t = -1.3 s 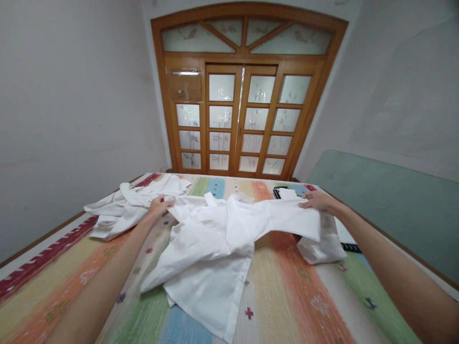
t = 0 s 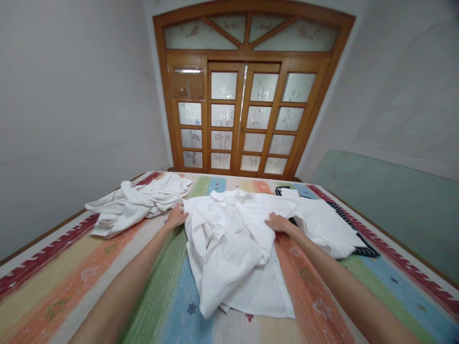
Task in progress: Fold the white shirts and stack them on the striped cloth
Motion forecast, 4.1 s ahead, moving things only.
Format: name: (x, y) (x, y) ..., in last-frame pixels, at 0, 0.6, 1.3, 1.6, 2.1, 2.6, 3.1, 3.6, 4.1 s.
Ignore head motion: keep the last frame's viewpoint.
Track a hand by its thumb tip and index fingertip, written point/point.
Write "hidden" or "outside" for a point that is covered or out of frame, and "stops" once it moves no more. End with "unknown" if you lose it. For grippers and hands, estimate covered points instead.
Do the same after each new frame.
white long-sleeved button-up shirt: (233, 244) (234, 244) (235, 245) (234, 245) (235, 243) (231, 224) (233, 227) (237, 233) (232, 247)
left hand: (187, 215)/(186, 207) (194, 216)/(183, 222) (147, 182)/(148, 187) (157, 207)/(160, 201) (200, 226)/(194, 216) (203, 209)/(200, 205) (179, 232)/(175, 225) (187, 227)/(188, 225) (165, 265)/(165, 255)
right hand: (265, 221)/(269, 220) (269, 222)/(268, 222) (277, 226)/(285, 228) (274, 224)/(277, 226) (254, 244)/(259, 234) unknown

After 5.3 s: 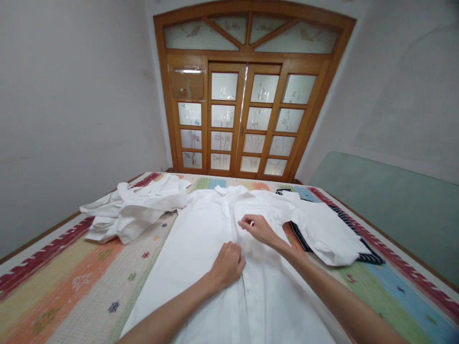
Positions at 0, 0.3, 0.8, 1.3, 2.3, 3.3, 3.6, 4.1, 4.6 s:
white long-sleeved button-up shirt: (237, 248) (236, 245) (236, 243) (232, 240) stops
left hand: (241, 258)/(241, 260) (243, 263)/(242, 267) (235, 219)/(233, 220) (228, 200)/(225, 198) (228, 208)/(230, 205) (230, 208)/(232, 203) (227, 207)/(231, 205) (228, 208)/(230, 208) (227, 208)/(228, 208)
right hand: (240, 225)/(242, 230) (239, 204)/(235, 203) (235, 209)/(235, 204) (235, 209)/(235, 204) (235, 205)/(235, 197) (237, 196)/(234, 195) (237, 191)/(233, 190) (232, 195)/(230, 189) (229, 205)/(222, 200)

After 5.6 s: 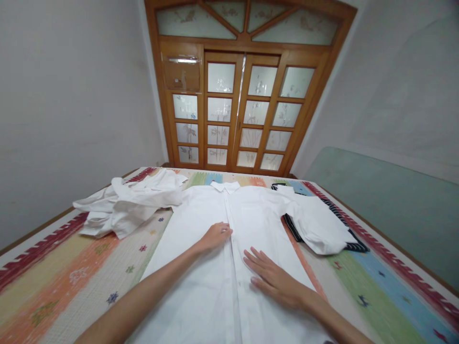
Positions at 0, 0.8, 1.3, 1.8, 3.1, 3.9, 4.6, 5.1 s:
left hand: (231, 230)/(233, 233) (238, 263)/(230, 250) (237, 284)/(236, 278) (227, 266)/(230, 260) (227, 214)/(225, 214) (226, 212)/(224, 212) (223, 210)/(223, 211) (225, 212)/(226, 205)
right hand: (253, 283)/(242, 259) outside/(309, 321) unknown

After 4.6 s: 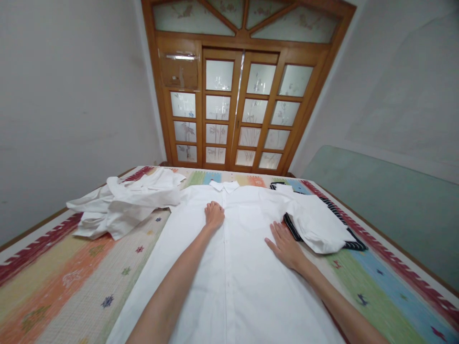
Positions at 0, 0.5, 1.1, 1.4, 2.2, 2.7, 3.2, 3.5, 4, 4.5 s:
left hand: (222, 210)/(221, 210) (224, 211)/(225, 204) (222, 211)/(220, 204) (209, 207)/(210, 200) (151, 203)/(140, 205) (159, 236)/(160, 220) (142, 196)/(134, 198) (134, 176)/(125, 174) (139, 182)/(142, 176) (213, 204)/(208, 198)
right hand: (265, 241)/(270, 226) (272, 266)/(265, 255) (225, 204)/(226, 198) stops

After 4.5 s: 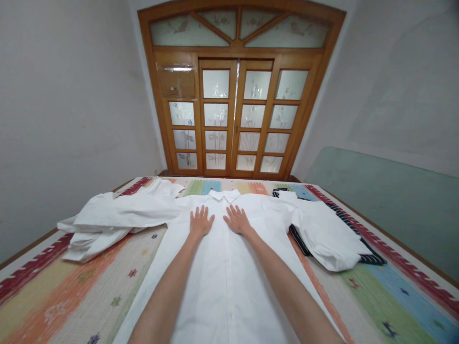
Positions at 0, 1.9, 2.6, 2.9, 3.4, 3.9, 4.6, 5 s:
white long-sleeved button-up shirt: (227, 253) (228, 254) (224, 248) (224, 245) (225, 242) stops
left hand: (213, 216)/(208, 208) (212, 216)/(206, 208) (212, 217)/(206, 209) (211, 220)/(200, 212) (220, 204)/(218, 200) (221, 200)/(223, 201) (223, 197)/(225, 198) (223, 197)/(225, 198)
right hand: (224, 217)/(227, 208) (338, 204)/(333, 206) (221, 210)/(222, 204) (223, 202)/(224, 201) (226, 202)/(224, 201) (225, 201)/(224, 200) (228, 197)/(226, 199) (228, 197)/(225, 199)

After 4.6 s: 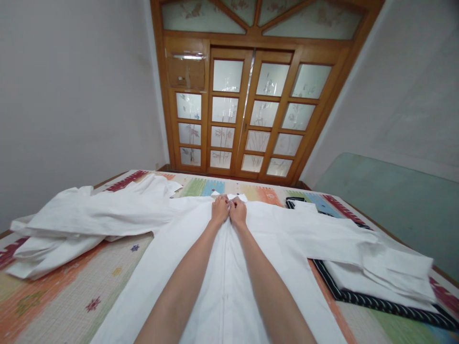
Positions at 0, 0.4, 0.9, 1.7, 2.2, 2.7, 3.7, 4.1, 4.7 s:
left hand: (227, 203)/(228, 204) (226, 203)/(229, 204) (226, 204)/(228, 205) (225, 204)/(229, 205) (226, 203)/(227, 204) (226, 203)/(226, 203) (226, 205)/(223, 191) (225, 204)/(223, 201) (223, 205)/(224, 203)

